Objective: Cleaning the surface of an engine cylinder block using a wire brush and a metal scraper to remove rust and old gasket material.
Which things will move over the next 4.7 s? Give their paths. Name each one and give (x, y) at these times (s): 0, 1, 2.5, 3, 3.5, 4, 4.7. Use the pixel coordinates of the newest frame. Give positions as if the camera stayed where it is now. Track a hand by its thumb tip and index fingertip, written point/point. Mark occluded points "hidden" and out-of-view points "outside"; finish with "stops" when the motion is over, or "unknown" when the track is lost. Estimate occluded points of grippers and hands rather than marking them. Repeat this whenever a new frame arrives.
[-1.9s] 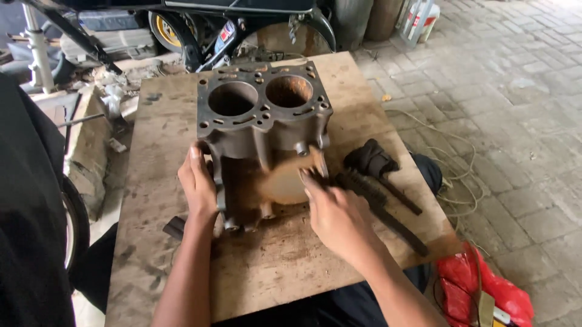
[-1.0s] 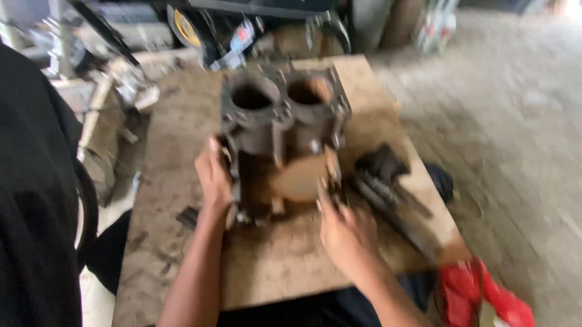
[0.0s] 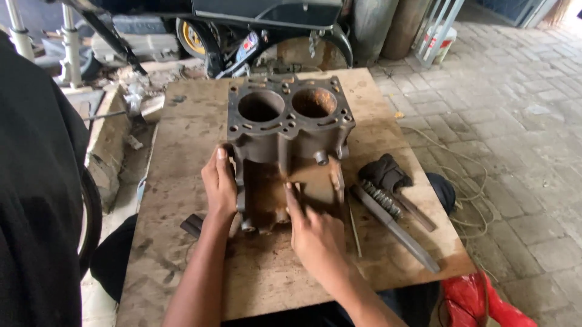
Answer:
folded piece of sandpaper: (296, 192) (325, 189) (291, 183) (323, 181) (325, 180) (286, 198) (322, 193)
left hand: (219, 150)/(230, 169) (219, 151)/(230, 168) (219, 150)/(237, 160) (219, 151)/(235, 164) (221, 151)/(228, 169) stops
right hand: (291, 216)/(286, 183) (325, 210)/(312, 180) (290, 203)/(284, 195) (306, 211)/(296, 195) (330, 202)/(322, 182) (296, 223)/(278, 193) (321, 215)/(310, 188)

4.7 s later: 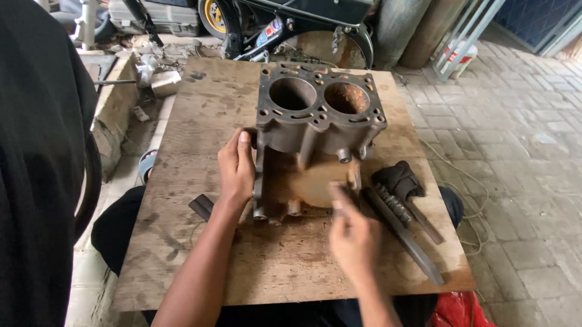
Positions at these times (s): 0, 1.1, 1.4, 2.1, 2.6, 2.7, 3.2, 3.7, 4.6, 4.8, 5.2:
folded piece of sandpaper: (341, 191) (304, 199) (305, 193) (310, 196) (342, 203) (351, 204) (328, 201) (308, 199) (341, 196) (339, 195) (295, 188)
right hand: (337, 212)/(330, 184) (309, 210)/(304, 194) (310, 207)/(309, 195) (310, 207)/(309, 200) (334, 203)/(333, 200) (347, 207)/(350, 199) (323, 204)/(324, 198) (307, 209)/(307, 199) (337, 205)/(345, 195) (337, 203)/(340, 195) (304, 204)/(299, 196)

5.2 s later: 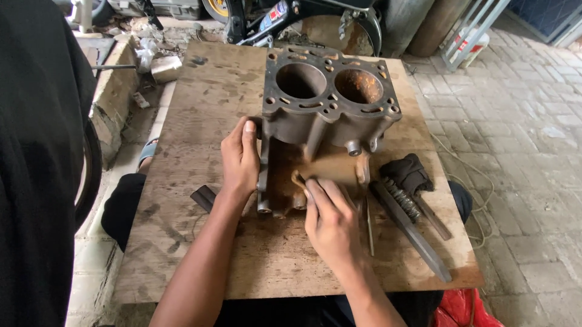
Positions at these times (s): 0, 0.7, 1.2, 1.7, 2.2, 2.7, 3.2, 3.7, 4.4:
folded piece of sandpaper: (301, 182) (301, 183) (288, 169) (302, 190) (292, 179) (308, 196) (334, 184) (348, 168) (303, 184)
right hand: (310, 198)/(305, 189) (308, 192)/(305, 184) (299, 182)/(293, 172) (312, 202)/(306, 193) (302, 192)/(297, 184) (316, 206)/(313, 200) (334, 189)/(330, 184) (347, 179)/(346, 175) (309, 198)/(307, 190)

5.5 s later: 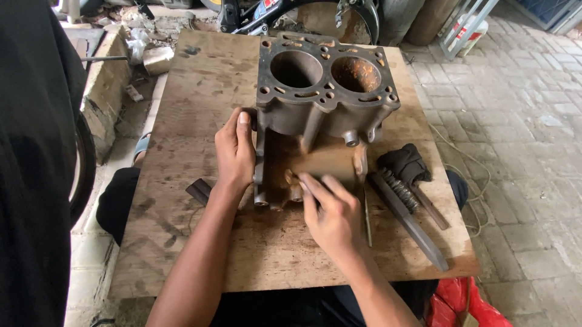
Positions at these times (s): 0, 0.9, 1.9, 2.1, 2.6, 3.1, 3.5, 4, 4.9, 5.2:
folded piece of sandpaper: (294, 178) (312, 193) (297, 184) (306, 223) (291, 194) (302, 192) (315, 188) (300, 192) (336, 174) (332, 158)
right hand: (306, 190)/(299, 181) (320, 203)/(311, 199) (309, 197)/(296, 187) (323, 230)/(300, 222) (310, 202)/(290, 196) (323, 208)/(299, 199) (320, 191)/(322, 183) (311, 205)/(306, 191) (325, 210)/(317, 175) (318, 198)/(309, 159)

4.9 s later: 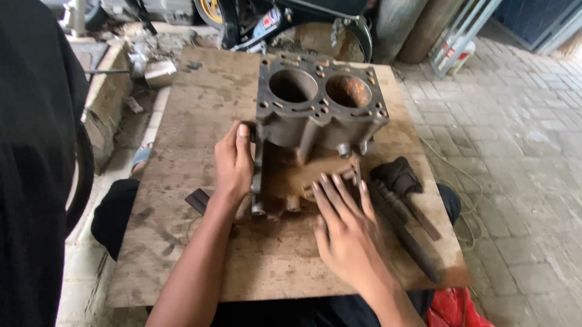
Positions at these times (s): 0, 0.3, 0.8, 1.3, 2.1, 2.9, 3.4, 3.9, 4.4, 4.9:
folded piece of sandpaper: (331, 183) (327, 168) (328, 175) (329, 179) (329, 173) (344, 177) (337, 170) (330, 174) (328, 184) (330, 178)
right hand: (320, 218)/(313, 184) (314, 206)/(306, 168) (315, 208)/(312, 176) (316, 210)/(317, 179) (295, 217)/(315, 177) (328, 229)/(337, 177) (307, 209)/(321, 165) (299, 221)/(308, 175) (290, 238)/(299, 190) (299, 220)/(306, 178)

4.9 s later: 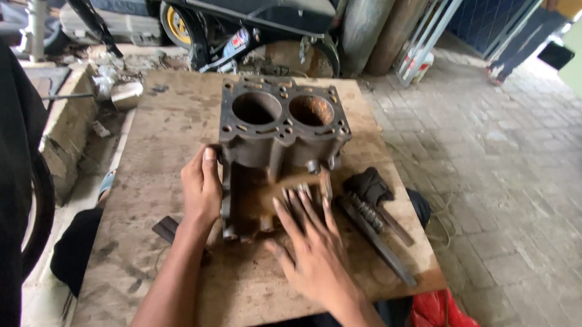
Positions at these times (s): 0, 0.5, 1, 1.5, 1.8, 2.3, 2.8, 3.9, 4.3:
folded piece of sandpaper: (297, 197) (299, 197) (290, 206) (317, 191) (318, 203) (318, 189) (316, 192) (321, 200) (319, 206)
right hand: (269, 242)/(275, 198) (265, 242)/(270, 198) (257, 256)/(264, 207) (280, 223)/(294, 187) (283, 240)/(295, 198) (281, 225)/(294, 184) (286, 221)/(300, 181) (287, 230)/(303, 190) (290, 240)/(307, 199)

